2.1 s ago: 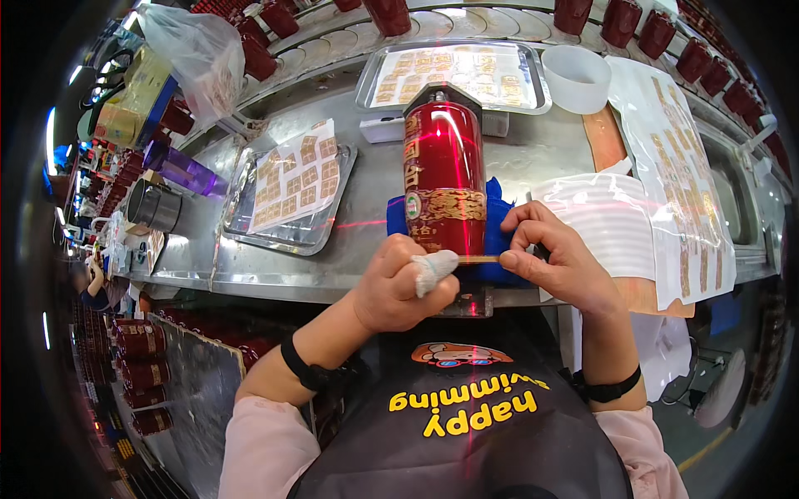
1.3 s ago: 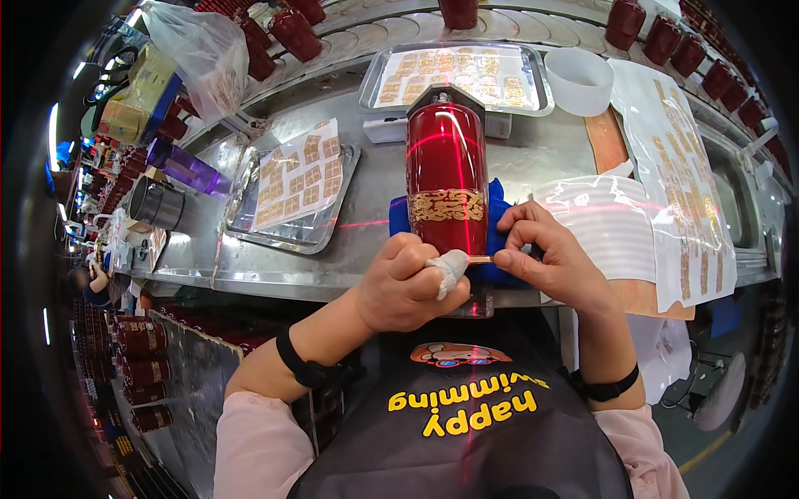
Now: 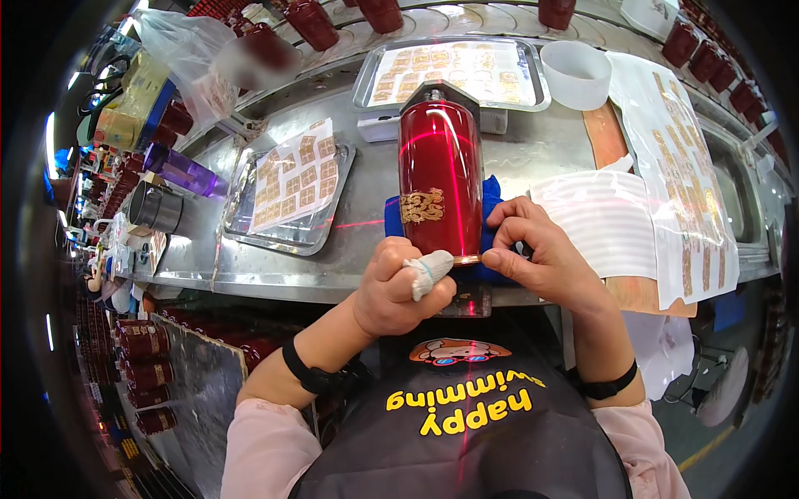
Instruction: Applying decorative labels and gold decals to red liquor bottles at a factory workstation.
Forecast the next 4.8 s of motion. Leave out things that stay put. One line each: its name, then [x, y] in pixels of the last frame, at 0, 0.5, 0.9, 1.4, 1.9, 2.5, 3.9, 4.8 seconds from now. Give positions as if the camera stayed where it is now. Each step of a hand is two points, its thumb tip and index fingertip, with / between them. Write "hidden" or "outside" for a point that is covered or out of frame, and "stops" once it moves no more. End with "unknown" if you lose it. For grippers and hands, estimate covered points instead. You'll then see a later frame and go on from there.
left hand: [437, 284]/[444, 286] [442, 285]/[454, 295] [434, 287]/[443, 291] [441, 286]/[447, 291] [437, 286]/[448, 289] [434, 289]/[444, 289] [466, 291]/[480, 288] [437, 263]/[434, 205]
right hand: [486, 263]/[502, 257] [484, 261]/[502, 254] [484, 263]/[500, 257] [482, 264]/[497, 256] [481, 262]/[496, 254] [481, 262]/[496, 255] [484, 275]/[495, 262] [496, 242]/[502, 210]

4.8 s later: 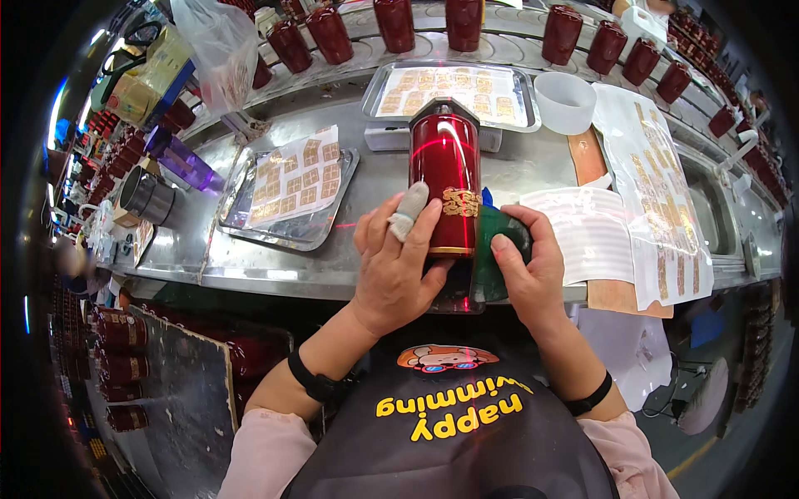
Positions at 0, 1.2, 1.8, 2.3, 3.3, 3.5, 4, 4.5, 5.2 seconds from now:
green scraper with black grip: [499, 253] [497, 252] [523, 181] [485, 202] [459, 231] [477, 200] [514, 209] [551, 217] [546, 209]
square gold character decal: hidden hidden hidden hidden hidden hidden [248, 161] [280, 145] [297, 132]
left hand: [435, 260]/[439, 201] [465, 259]/[420, 180] [453, 264]/[402, 187] [449, 266]/[402, 186] unknown
right hand: [492, 238]/[498, 211] [493, 241]/[501, 214] [514, 177]/[522, 155] [477, 198]/[479, 176] [467, 243]/[457, 221] [484, 211]/[481, 186] [501, 213]/[509, 195] [551, 206]/[554, 199] [549, 198]/[549, 182]

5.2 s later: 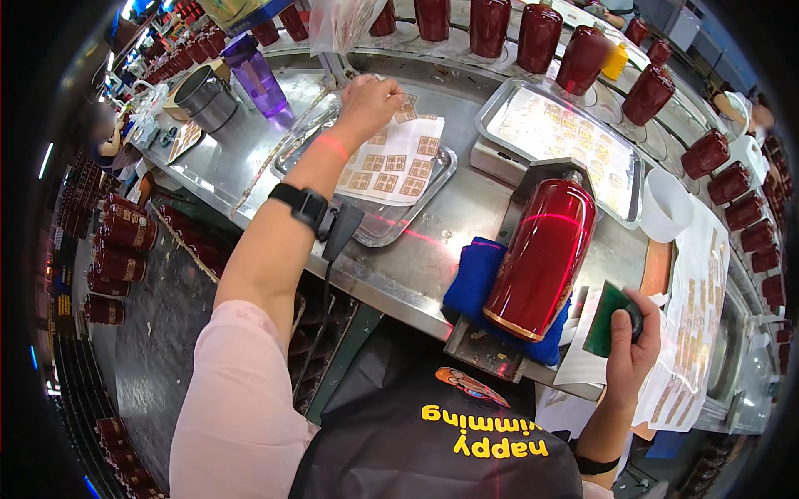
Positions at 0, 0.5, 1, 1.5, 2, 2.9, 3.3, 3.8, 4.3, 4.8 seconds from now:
green scraper with black grip: [612, 319] [568, 231] hidden hidden hidden [596, 255] stops
square gold character decal: [403, 109] [528, 273] [569, 280] [648, 240] [586, 233] [585, 233] [589, 230] [588, 230] [585, 230] [580, 234]
square gold character decal: hidden [509, 261] [508, 235] [411, 154] [360, 120] stops
left hand: [401, 100]/[397, 96] [518, 223]/[509, 212] [499, 225]/[494, 222] [412, 144]/[401, 128] [502, 337]/[508, 230] [558, 230]/[533, 178] [563, 237]/[533, 181] [559, 236]/[531, 182] [554, 225]/[533, 181] [555, 233]/[532, 186]
right hand: [620, 312]/[626, 295] [539, 230]/[549, 218] [572, 252]/[584, 247] [639, 251]/[644, 245] [578, 237]/[585, 232] [568, 247]/[586, 242] [563, 247]/[584, 241] [562, 245]/[584, 241] [568, 240]/[581, 241] unknown

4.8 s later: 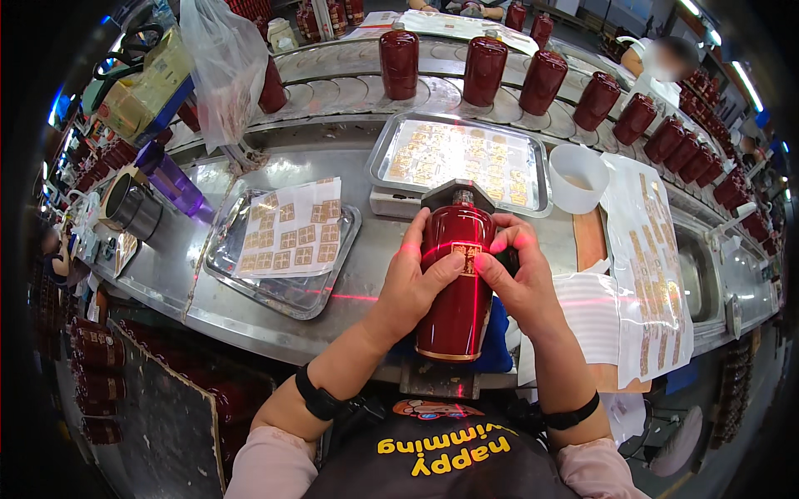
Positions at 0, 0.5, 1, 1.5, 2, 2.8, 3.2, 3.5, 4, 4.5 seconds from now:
red liquor bottle with gold decorations: [456, 281] [457, 279] [457, 277] [460, 279] [460, 279] [461, 277] [458, 281] [459, 278] [453, 287] [443, 338]
red liquor bottle: [271, 84] [271, 84] [271, 84] [271, 84] [271, 84] [271, 84] [271, 84] [271, 84] [271, 84] [571, 114]
green scraper with black grip: [508, 258] [509, 257] [510, 255] [493, 238] [478, 301] [484, 222] [460, 264] [466, 306] [547, 161] hidden
square gold character decal: [466, 259] [465, 260] [466, 255] [470, 258] [467, 260] [466, 257] [466, 257] [466, 257] [459, 269] [435, 358]
left hand: [459, 256]/[431, 215] [459, 257]/[431, 215] [448, 246]/[436, 212] [458, 253]/[435, 214] [421, 274]/[409, 232] [431, 326]/[428, 259] [430, 271]/[428, 217] [407, 276]/[404, 231] [446, 191]/[469, 211] [416, 266]/[427, 255]

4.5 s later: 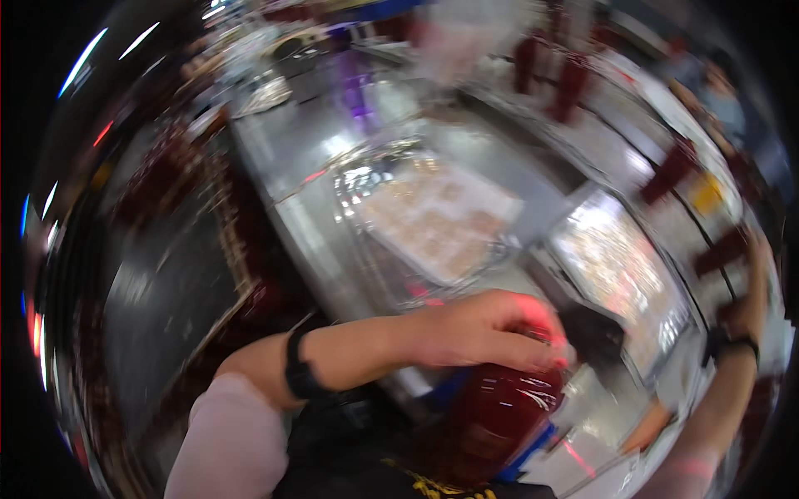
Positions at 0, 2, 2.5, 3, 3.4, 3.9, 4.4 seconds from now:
red liquor bottle with gold decorations: [497, 412] [135, 231] hidden hidden hidden hidden hidden
red liquor bottle: [734, 312] hidden [558, 393] [546, 387] [553, 375] stops
green scraper with black grip: hidden hidden [651, 459] [576, 426] [681, 421] hidden hidden
left hand: [548, 362]/[561, 355] [108, 195]/[99, 206] [327, 471]/[446, 275] [596, 360]/[587, 380] [599, 349]/[595, 336] [590, 355]/[592, 339] [589, 348]/[592, 338]

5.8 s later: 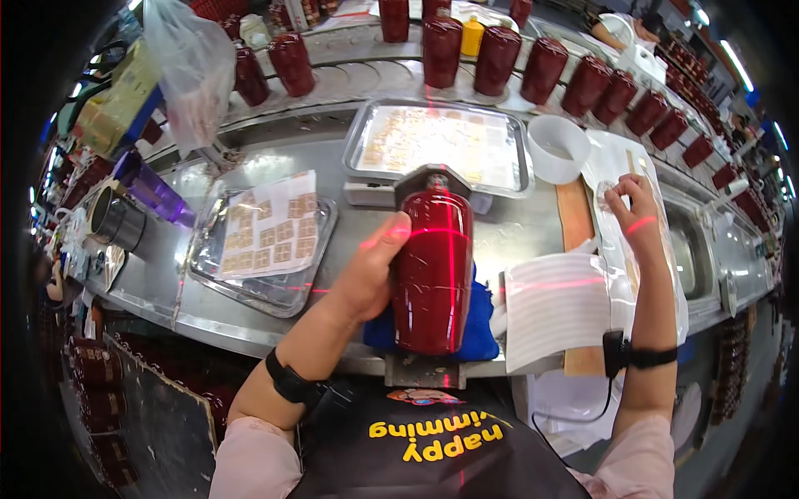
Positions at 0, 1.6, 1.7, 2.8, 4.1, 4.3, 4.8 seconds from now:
long gold logo and lettering decal: [607, 193] [433, 237] stops
left hand: [404, 222]/[429, 221] [430, 257]/[394, 202] [430, 256]/[394, 202] [421, 215]/[413, 196] [418, 239]/[403, 196] [426, 246]/[402, 196] [427, 248]/[397, 197]
right hand: [606, 196]/[614, 197] [437, 214]/[453, 213] [437, 213]/[453, 213] [447, 208]/[447, 195] [450, 224]/[454, 190] [445, 227]/[455, 190] [443, 228]/[454, 190]

